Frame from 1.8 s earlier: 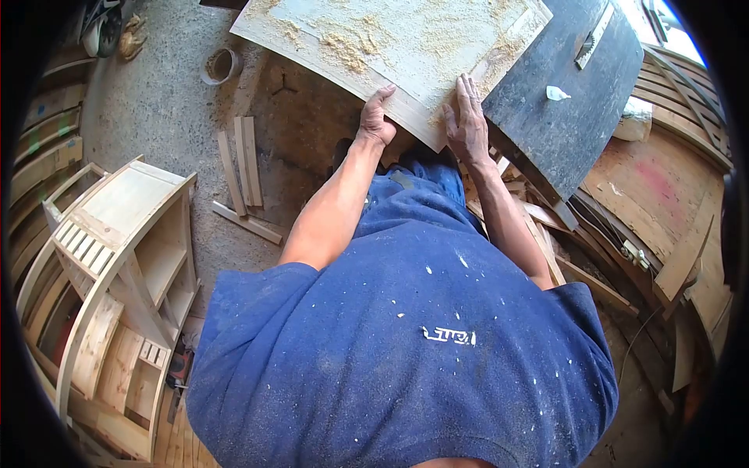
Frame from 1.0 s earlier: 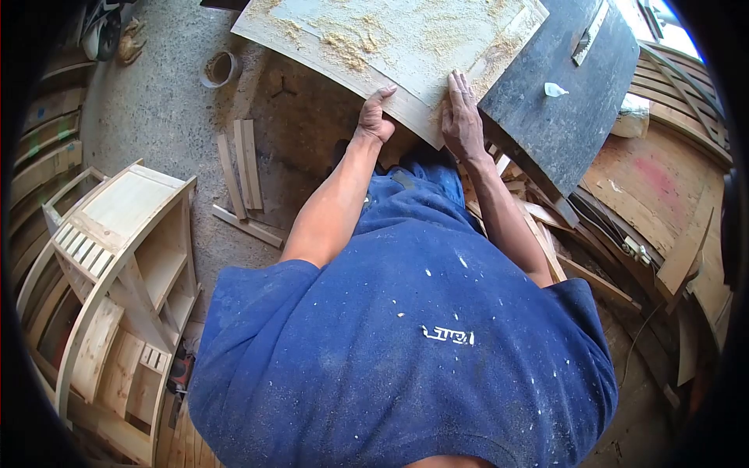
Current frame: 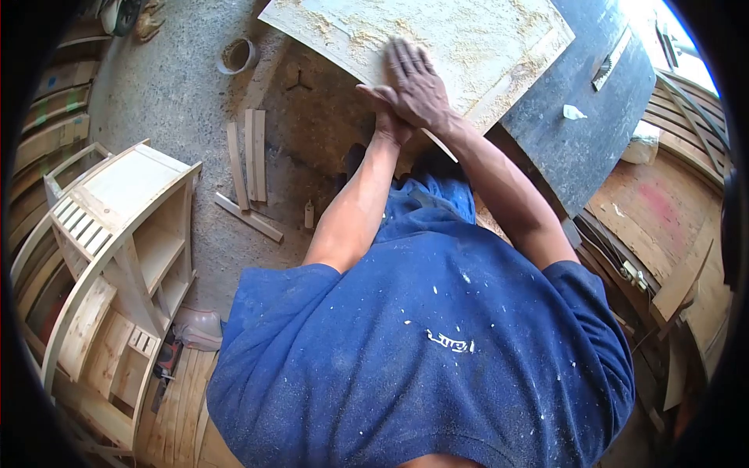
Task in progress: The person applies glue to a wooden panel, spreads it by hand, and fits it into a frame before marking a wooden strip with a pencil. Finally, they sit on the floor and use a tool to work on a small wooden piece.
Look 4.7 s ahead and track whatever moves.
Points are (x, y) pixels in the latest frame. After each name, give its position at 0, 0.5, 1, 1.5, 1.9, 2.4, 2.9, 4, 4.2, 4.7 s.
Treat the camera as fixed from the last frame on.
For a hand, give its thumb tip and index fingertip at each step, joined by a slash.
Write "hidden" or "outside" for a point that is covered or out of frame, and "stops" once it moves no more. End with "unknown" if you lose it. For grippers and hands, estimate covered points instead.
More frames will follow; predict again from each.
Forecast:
left hand: (356, 88)/(408, 68) (358, 91)/(398, 71) (367, 84)/(401, 68) (360, 74)/(384, 62) (372, 81)/(387, 64) (373, 81)/(392, 66) (320, 79)/(372, 50) (321, 75)/(370, 52) (328, 70)/(366, 54) (326, 75)/(365, 59)
right hand: (379, 85)/(393, 43) (375, 95)/(381, 54) (375, 110)/(369, 66) (390, 68)/(376, 38) (414, 88)/(412, 53) (399, 74)/(398, 38) (381, 102)/(369, 58) (467, 90)/(483, 64) (557, 121)/(569, 133) (562, 97)/(564, 100)

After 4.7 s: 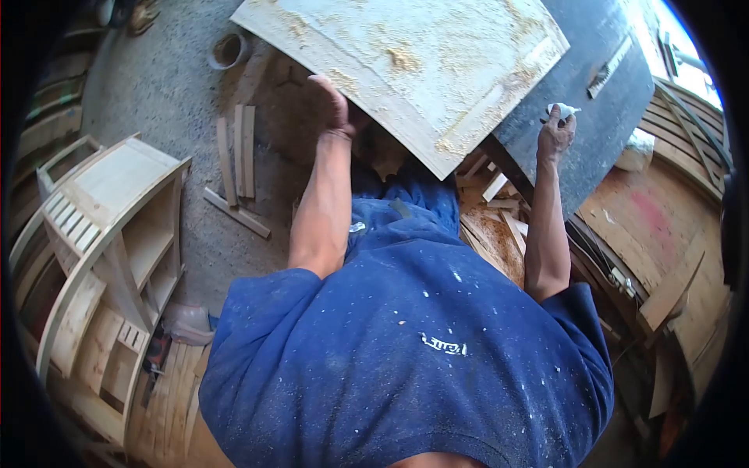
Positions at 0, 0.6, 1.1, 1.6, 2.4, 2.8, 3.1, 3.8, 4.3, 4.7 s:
small white glue bottle: (563, 112) (399, 85) (386, 80) (383, 76) (393, 85) (398, 87) (399, 91) (443, 104) stops
left hand: (308, 77)/(351, 60) (305, 77)/(357, 54) (308, 77)/(363, 54) (309, 78)/(364, 56) (307, 77)/(360, 55) (308, 77)/(359, 55) (306, 76)/(360, 54) (303, 76)/(347, 56) (389, 98)/(388, 93) (404, 115)/(415, 107)
right hand: (554, 104)/(557, 107) (399, 90)/(405, 76) (392, 84)/(396, 69) (386, 82)/(390, 67) (395, 90)/(400, 75) (397, 89)/(404, 76) (398, 96)/(404, 82) (439, 106)/(445, 98) stops

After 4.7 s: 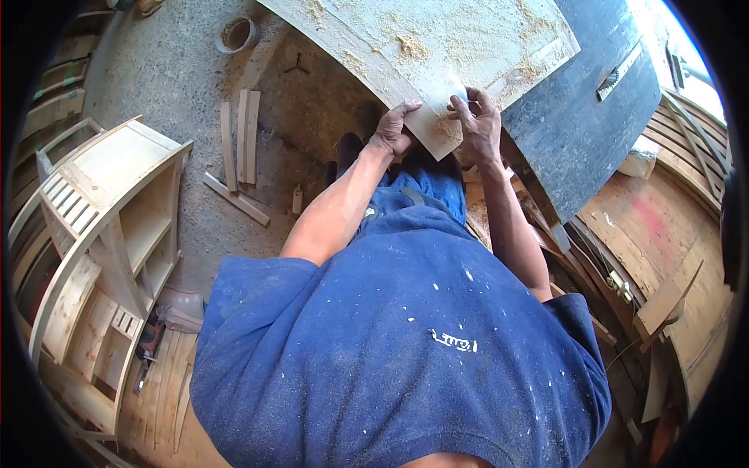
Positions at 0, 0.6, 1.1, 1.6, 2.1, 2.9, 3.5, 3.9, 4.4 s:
small white glue bottle: (459, 92) (437, 96) (494, 61) (498, 48) (498, 48) (498, 48) (498, 48) (503, 56) (439, 106)
left hand: (419, 102)/(429, 95) (415, 101)/(427, 99) (416, 100)/(423, 95) (360, 76)/(394, 66) (348, 78)/(391, 65) (350, 78)/(391, 66) (362, 76)/(394, 67) unknown
right hand: (454, 97)/(458, 91) (434, 99)/(442, 91) (485, 52)/(497, 52) (454, 86)/(474, 61) (406, 104)/(418, 60) (408, 130)/(428, 91) (485, 94)/(525, 77) (490, 51)/(498, 51) (433, 109)/(440, 99)

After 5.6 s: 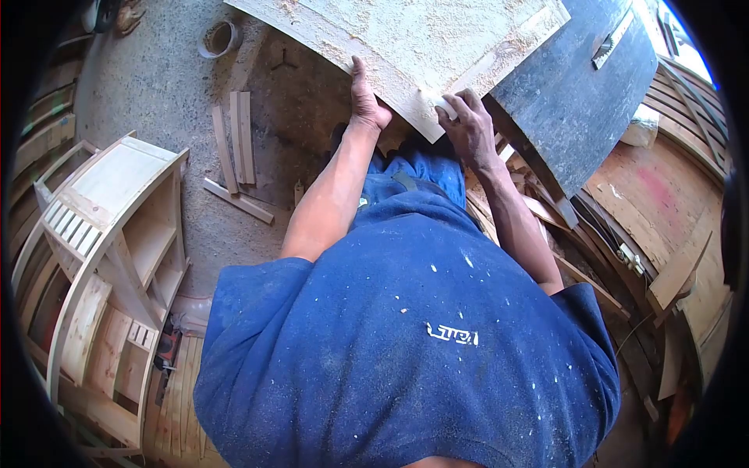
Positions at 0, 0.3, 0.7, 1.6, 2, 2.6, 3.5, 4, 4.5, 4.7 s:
wooden cabinet door panel: (405, 35) hidden hidden (409, 34) (410, 34) (407, 32) (403, 17) stops
small white glue bottle: (445, 106) (451, 114) (459, 120) (416, 80) (417, 75) (405, 70) (425, 44) (376, 29) (348, 26) (346, 25)
right hand: (440, 111)/(444, 98) (449, 118)/(452, 105) (452, 121)/(457, 108) (409, 82)/(415, 68) (409, 79)/(416, 66) (400, 73)/(406, 60) (422, 42)/(424, 41) (373, 33)/(381, 25) (347, 31)/(354, 23) (345, 30)/(351, 20)

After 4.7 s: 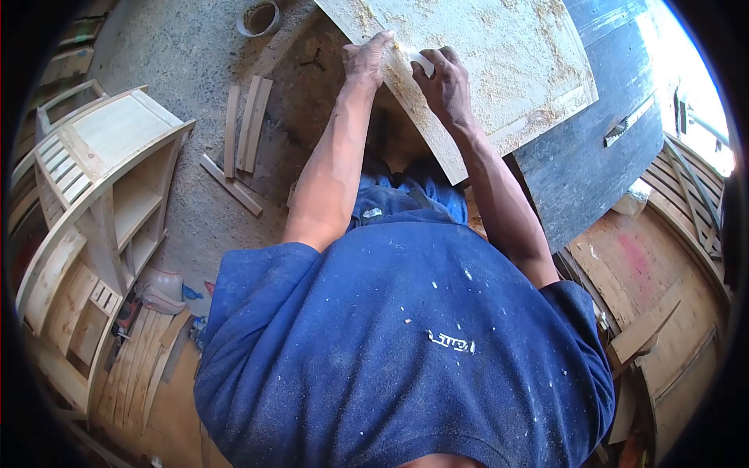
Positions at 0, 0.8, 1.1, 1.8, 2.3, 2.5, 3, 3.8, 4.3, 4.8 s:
wooden cabinet door panel: (459, 64) (460, 64) (459, 62) (459, 55) (461, 56) (462, 58) (460, 50) (653, 89) (644, 34) (646, 23)
small white glue bottle: (420, 61) (435, 83) (437, 72) (405, 38) (407, 45) (410, 50) (474, 71) (591, 223) (553, 299) (472, 334)
left hand: (389, 33)/(377, 40) (391, 34)/(374, 43) (375, 27)/(360, 33) (382, 18)/(356, 23) (378, 16)/(363, 13) (367, 13)/(358, 12) (335, 42)/(374, 40) unknown
right hand: (416, 65)/(423, 56) (429, 86)/(437, 78) (431, 73)/(440, 67) (402, 44)/(410, 36) (407, 53)/(412, 43) (409, 58)/(414, 49) (466, 78)/(468, 73) (584, 211)/(588, 213) (546, 288)/(545, 293) (471, 327)/(468, 330)

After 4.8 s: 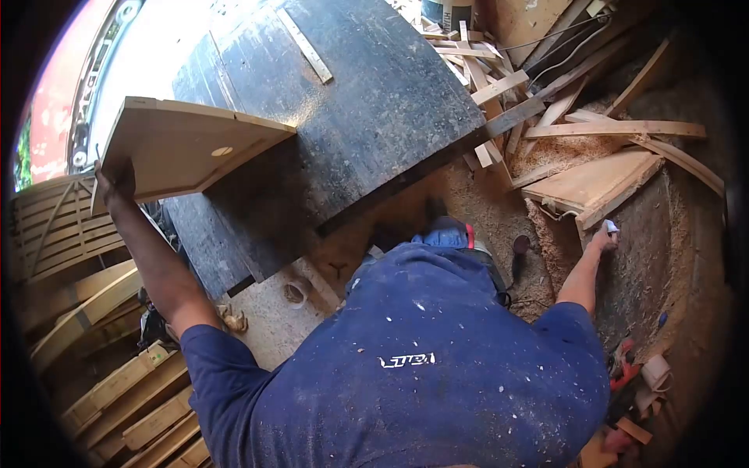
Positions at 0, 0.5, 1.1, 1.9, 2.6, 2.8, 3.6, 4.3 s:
wooden cabinet door panel: (181, 146) (183, 177) (222, 243) (164, 215) (186, 188) (212, 188) (154, 232) (263, 400)
thin wooden strip: (304, 46) (304, 46) (298, 41) outside stops
left hand: (103, 157)/(114, 148) (108, 213)/(119, 193) (190, 301)/(198, 287) (129, 279)/(139, 243) (246, 268)/(258, 262) (237, 256)/(253, 246) (289, 293)/(297, 287) (309, 400)/(298, 393)
right hand: (606, 221)/(609, 225) (572, 186)/(575, 185) (321, 73)/(324, 72) (243, 176)/(215, 151) (202, 176)/(207, 159) (242, 171)/(252, 154) (148, 224)/(154, 206) (252, 391)/(245, 378)

